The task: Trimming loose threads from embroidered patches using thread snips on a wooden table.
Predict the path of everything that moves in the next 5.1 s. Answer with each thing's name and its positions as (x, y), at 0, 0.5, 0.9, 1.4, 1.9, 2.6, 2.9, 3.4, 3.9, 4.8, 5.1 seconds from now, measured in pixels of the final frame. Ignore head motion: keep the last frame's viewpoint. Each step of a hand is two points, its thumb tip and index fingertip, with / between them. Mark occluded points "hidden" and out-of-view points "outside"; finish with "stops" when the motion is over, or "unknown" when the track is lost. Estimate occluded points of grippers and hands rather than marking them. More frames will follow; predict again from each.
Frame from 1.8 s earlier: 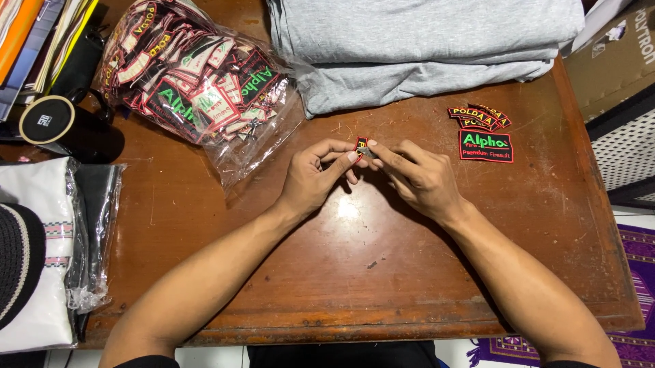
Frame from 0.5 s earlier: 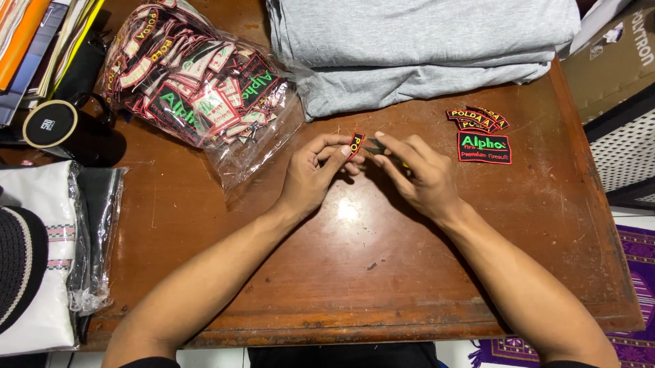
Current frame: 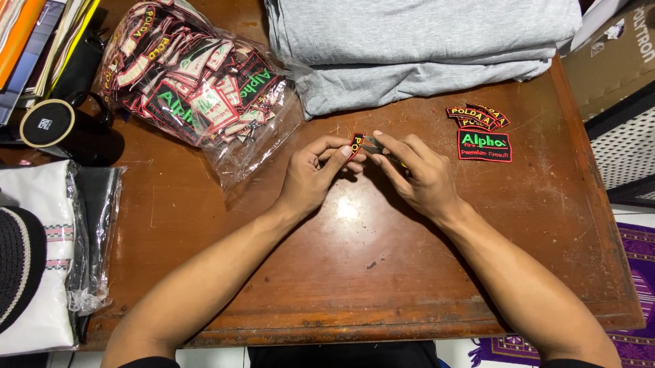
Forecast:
yellow-handled thread snips: (389, 156) (390, 150) (392, 150) (387, 154) (386, 154) (386, 154) (385, 155) (381, 154) (381, 160) (380, 160) (375, 159)
curved POLDA patch: (355, 146) (350, 145) (353, 145) (355, 148) (355, 151) (355, 150) (355, 150) (354, 150) (350, 161) stops
left hand: (352, 149)/(359, 143) (348, 146)/(352, 141) (349, 147)/(353, 143) (349, 151)/(354, 145) (351, 153)/(355, 148) (352, 152)/(356, 149) (352, 153)/(357, 150) (353, 153)/(356, 152) (353, 153)/(355, 158) (347, 149)/(355, 165) (346, 148)/(355, 163)
right hand: (377, 157)/(374, 137) (377, 155)/(383, 121) (379, 156)/(385, 134) (377, 161)/(380, 142) (379, 157)/(379, 142) (378, 159)/(380, 145) (373, 161)/(377, 144) (373, 162)/(376, 146) (372, 166)/(375, 153) (380, 164)/(376, 149) (378, 162)/(372, 153)

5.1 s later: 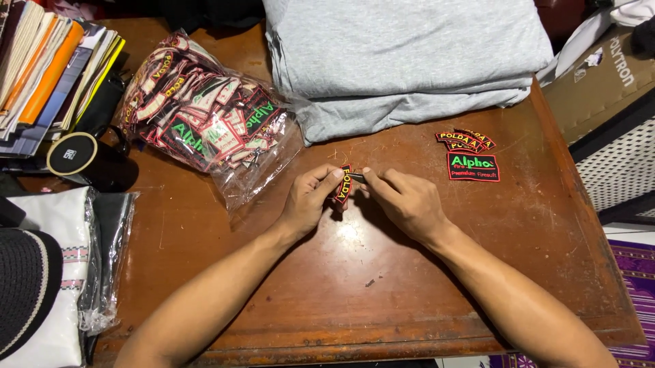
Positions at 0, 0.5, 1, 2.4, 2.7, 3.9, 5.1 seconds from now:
yellow-handled thread snips: (368, 181) (368, 182) (383, 172) (377, 173) (377, 172) (371, 181) (403, 167)
right hand: (372, 184)/(365, 175) (371, 185)/(366, 177) (378, 179)/(380, 158) (375, 180)/(368, 164) (375, 181)/(367, 168) (370, 185)/(363, 175) (380, 173)/(382, 158)

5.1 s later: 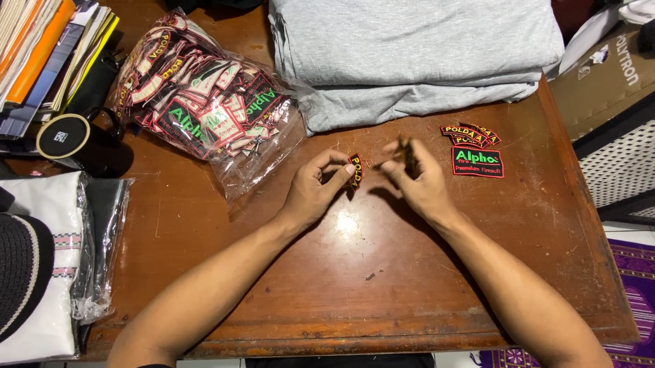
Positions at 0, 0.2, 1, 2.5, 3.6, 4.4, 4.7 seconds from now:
yellow-handled thread snips: (408, 159) (380, 189) (405, 170) (384, 173) stops
curved POLDA patch: (355, 172) (358, 174) (371, 175) (358, 172) stops
left hand: (356, 168)/(358, 164) (354, 168)/(355, 165) (360, 180)/(361, 174) (351, 168)/(339, 158) (355, 174)/(338, 167) stops
right hand: (384, 165)/(386, 150) (362, 193)/(359, 183) (386, 164)/(385, 174) (373, 177)/(370, 154) (376, 176)/(371, 164) (376, 174)/(370, 162) (379, 171)/(373, 155)

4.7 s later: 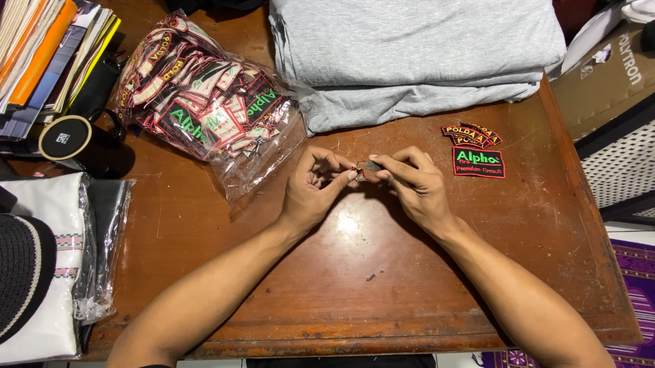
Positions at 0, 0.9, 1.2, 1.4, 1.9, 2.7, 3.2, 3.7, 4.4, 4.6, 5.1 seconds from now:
yellow-handled thread snips: (382, 169) (409, 168) (403, 179) (398, 182) (399, 176) (399, 173) (396, 175) (396, 183) (395, 185) (408, 172) (405, 173)
curved POLDA patch: (359, 172) (375, 166) (367, 168) (365, 170) (362, 167) (362, 163) (361, 167) (363, 176) (364, 175) (366, 171) (361, 170)
left hand: (354, 173)/(337, 168) (358, 176)/(340, 147) (351, 170)/(335, 144) (351, 169)/(339, 151) (346, 163)/(336, 148) (338, 161)/(329, 148) (350, 167)/(343, 147) (357, 176)/(356, 158) (354, 173)/(348, 159) (351, 170)/(344, 156) (335, 158)/(342, 151)
right hand: (379, 171)/(373, 156) (383, 167)/(381, 165) (373, 176)/(375, 181) (370, 180)/(371, 186) (374, 177)/(376, 187) (376, 174)/(380, 189) (375, 175)/(376, 189) (361, 183)/(360, 175) (367, 182)/(364, 175) (389, 175)/(377, 165) (374, 171)/(371, 169)

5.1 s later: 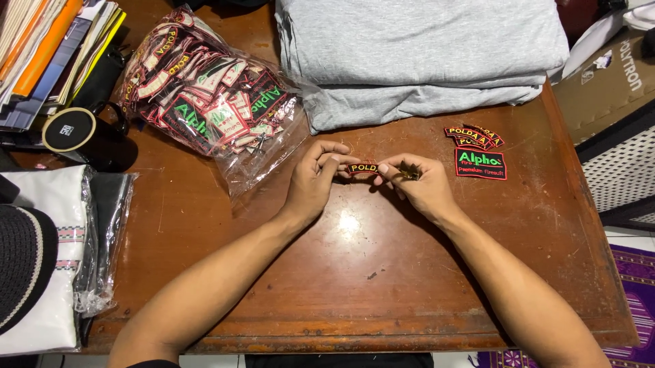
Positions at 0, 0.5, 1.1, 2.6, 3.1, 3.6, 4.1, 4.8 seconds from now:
yellow-handled thread snips: (408, 172) (417, 164) (408, 175) (386, 170) (380, 171) (379, 176) stops
curved POLDA patch: (364, 168) (364, 168) (365, 170) (346, 171) (352, 172) (358, 173) stops
left hand: (339, 155)/(346, 148) (355, 169)/(357, 149) (353, 174)/(362, 151) (349, 165)/(355, 166) (352, 170)/(359, 171) (359, 175)/(364, 179) stops
right hand: (377, 169)/(375, 167) (389, 158)/(388, 148) (378, 168)/(376, 167) (373, 183)/(368, 153) (378, 177)/(372, 157) (376, 181)/(370, 161) stops

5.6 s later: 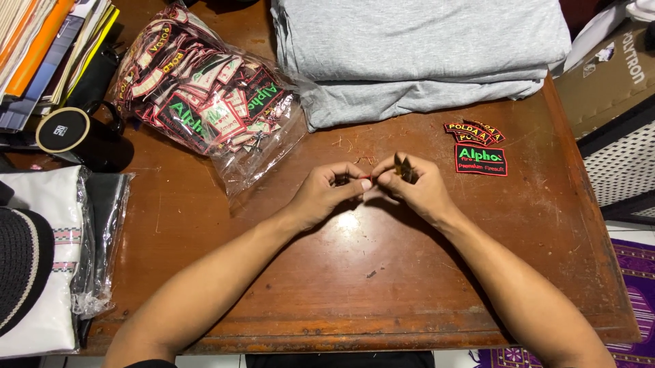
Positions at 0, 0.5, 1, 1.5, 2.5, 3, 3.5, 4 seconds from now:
yellow-handled thread snips: (404, 171) (408, 171) (414, 166) (412, 172) (505, 127) (395, 184) (403, 176) (404, 178)
curved POLDA patch: (370, 180) (366, 167) (371, 160) (367, 159) (463, 121) stops
left hand: (371, 185)/(370, 184) (362, 169)/(360, 169) (343, 150)/(347, 149) (347, 156)/(350, 153) (353, 164)/(355, 167) (355, 172)/(359, 168) (308, 146)/(284, 119) (298, 135)/(270, 110)
right hand: (376, 173)/(375, 167) (375, 164)/(376, 167) (395, 152)/(395, 155) (390, 158)/(384, 159) (492, 115)/(491, 115) (384, 166)/(394, 174) (390, 162)/(396, 169) (392, 164)/(399, 171)

